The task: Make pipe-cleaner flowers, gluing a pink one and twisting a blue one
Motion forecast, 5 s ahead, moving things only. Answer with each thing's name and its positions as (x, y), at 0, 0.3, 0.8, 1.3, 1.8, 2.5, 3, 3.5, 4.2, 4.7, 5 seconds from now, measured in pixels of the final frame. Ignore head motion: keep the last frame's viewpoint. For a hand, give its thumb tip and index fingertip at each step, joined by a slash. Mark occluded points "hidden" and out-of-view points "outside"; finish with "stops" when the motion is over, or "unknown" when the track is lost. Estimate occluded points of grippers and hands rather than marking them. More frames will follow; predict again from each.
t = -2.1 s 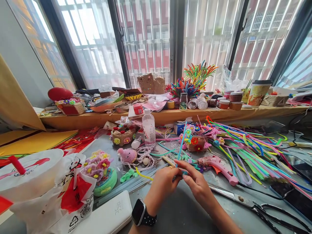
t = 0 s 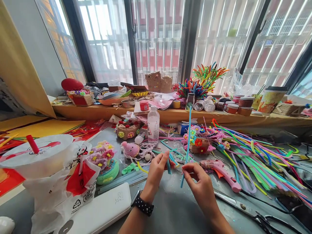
long blue pipe cleaner: (188, 148) (187, 149) (180, 151) (177, 154) (170, 144) (161, 148) (163, 151) (188, 163) (179, 171) stops
short folded blue pipe cleaner pieces: (169, 162) (168, 165) (163, 170) (165, 168) (161, 157) (156, 159) (147, 161) (159, 165) (159, 160) (161, 162) (162, 162)
left hand: (169, 152)/(171, 162) (168, 153)/(168, 164) (171, 154)/(165, 166) (170, 153)/(170, 161) (170, 153)/(165, 159) (166, 151)/(165, 155) (149, 146)/(154, 147) (169, 153)/(173, 160) (170, 154)/(173, 154) (175, 158)/(176, 156) (176, 159)/(179, 160)
right hand: (184, 170)/(182, 170) (183, 172)/(181, 172) (182, 171)/(182, 167) (181, 171)/(181, 166) (182, 173)/(177, 171) (182, 174)/(176, 174) (196, 164)/(194, 159) (204, 160)/(197, 160) (184, 169)/(176, 169) (181, 172)/(177, 181) (181, 173)/(178, 184)

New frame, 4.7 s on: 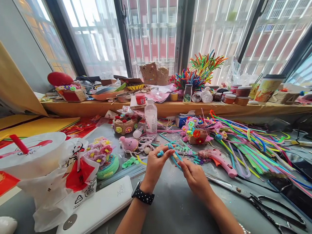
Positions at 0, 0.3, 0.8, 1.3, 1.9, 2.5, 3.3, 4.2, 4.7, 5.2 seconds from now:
long blue pipe cleaner: (176, 158) (176, 160) (176, 158) (178, 160) (176, 156) (170, 152) (167, 153) (161, 147) (167, 141) (167, 137)
short folded blue pipe cleaner pieces: (160, 153) (161, 154) (161, 154) (163, 155) (164, 156) (160, 152) (154, 150) (150, 160) (155, 158) (157, 152)
left hand: (174, 149)/(174, 147) (175, 151)/(177, 151) (173, 150)/(176, 154) (176, 152)/(178, 155) (174, 151)/(177, 154) (170, 146)/(171, 152) (163, 144)/(166, 148) (153, 140)/(156, 141) (161, 143)/(164, 138) (169, 148)/(171, 143)
right hand: (180, 163)/(177, 170) (180, 163)/(177, 174) (177, 165)/(176, 174) (177, 166)/(176, 169) (179, 163)/(176, 168) (176, 166)/(177, 179) (180, 167)/(180, 175) (284, 225)/(273, 212) unknown

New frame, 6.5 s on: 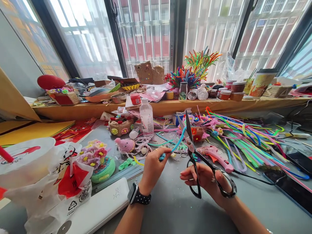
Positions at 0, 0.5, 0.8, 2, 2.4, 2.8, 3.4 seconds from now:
long blue pipe cleaner: (178, 142) (185, 143) (185, 144) (187, 145) (176, 137) (182, 142) (182, 144)
short folded blue pipe cleaner pieces: (162, 157) (168, 162) (169, 162) (171, 165) (161, 157) (164, 160) (166, 161)
large black-handled scissors: (193, 151) (196, 147) (196, 148) (198, 151) (196, 152) (200, 151) (199, 156)
left hand: (170, 153)/(172, 151) (176, 160)/(181, 157) (175, 161)/(180, 159) (175, 161)/(183, 159) (165, 151)/(168, 147) (168, 155)/(174, 149) (168, 155)/(177, 149)
right hand: (219, 171)/(196, 179) (219, 176)/(192, 170) (217, 174)/(194, 170) (211, 172)/(198, 173) (228, 185)/(194, 171) (237, 192)/(196, 174) (235, 206)/(196, 178)

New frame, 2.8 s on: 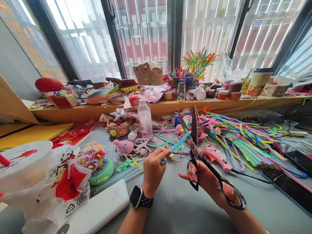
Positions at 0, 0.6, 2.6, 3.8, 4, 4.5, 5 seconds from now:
long blue pipe cleaner: (180, 142) (180, 145) (164, 136) (185, 149) (181, 154) (171, 152) (170, 153)
short folded blue pipe cleaner pieces: (163, 161) (165, 162) (150, 153) (156, 154) stops
large black-handled scissors: (196, 152) (196, 156) (254, 194) stops
left hand: (166, 155)/(173, 150) (167, 156)/(175, 150) (158, 148)/(158, 148) (169, 153)/(169, 155) (168, 151)/(168, 151) (168, 151)/(167, 142) (166, 152)/(169, 149)
right hand: (233, 192)/(194, 175) (232, 206)/(194, 179) unknown

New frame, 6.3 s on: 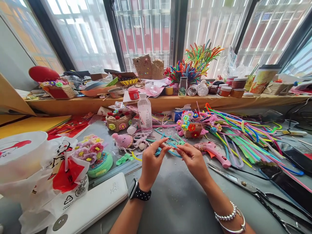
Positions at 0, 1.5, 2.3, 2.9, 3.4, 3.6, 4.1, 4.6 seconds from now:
short folded blue pipe cleaner pieces: (158, 151) (156, 150) (156, 149) (154, 149) (154, 148) (155, 149) (153, 148) (151, 147)
left hand: (169, 147)/(168, 139) (162, 145)/(166, 148) (169, 146)/(167, 147) (168, 145)/(167, 146) (168, 147)/(168, 142) (168, 147)/(168, 144) (167, 147)/(165, 148) (165, 145)/(164, 146)
right hand: (177, 149)/(173, 149) (176, 153)/(172, 148) (176, 153)/(172, 149) (175, 152)/(172, 154) (176, 152)/(171, 151) (176, 153)/(171, 152) (173, 157)/(172, 152) (174, 152)/(172, 154)

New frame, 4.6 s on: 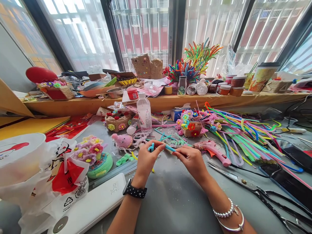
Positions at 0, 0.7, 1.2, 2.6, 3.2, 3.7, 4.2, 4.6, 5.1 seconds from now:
long blue pipe cleaner: (169, 148) (170, 150) (180, 146) (174, 160) (177, 161) (176, 160) (178, 154) (175, 160) (177, 156)
short folded blue pipe cleaner pieces: (151, 148) (153, 148) (157, 158) (159, 151) (160, 152) (163, 153) (164, 158) (166, 151) (168, 154)
left hand: (165, 145)/(164, 146) (166, 147)/(166, 149) (164, 142)/(170, 145) (172, 149)/(170, 151) (176, 152)/(169, 150) (178, 155)/(173, 152) (165, 142)/(173, 147) (172, 147)/(175, 150) (173, 150)/(169, 151)
right hand: (174, 152)/(172, 154) (175, 152)/(173, 151) (187, 142)/(185, 139) (174, 151)/(175, 150) (176, 150)/(175, 149) (178, 150)/(176, 146) (183, 145)/(179, 142) (176, 150)/(173, 148) (179, 148)/(177, 147)

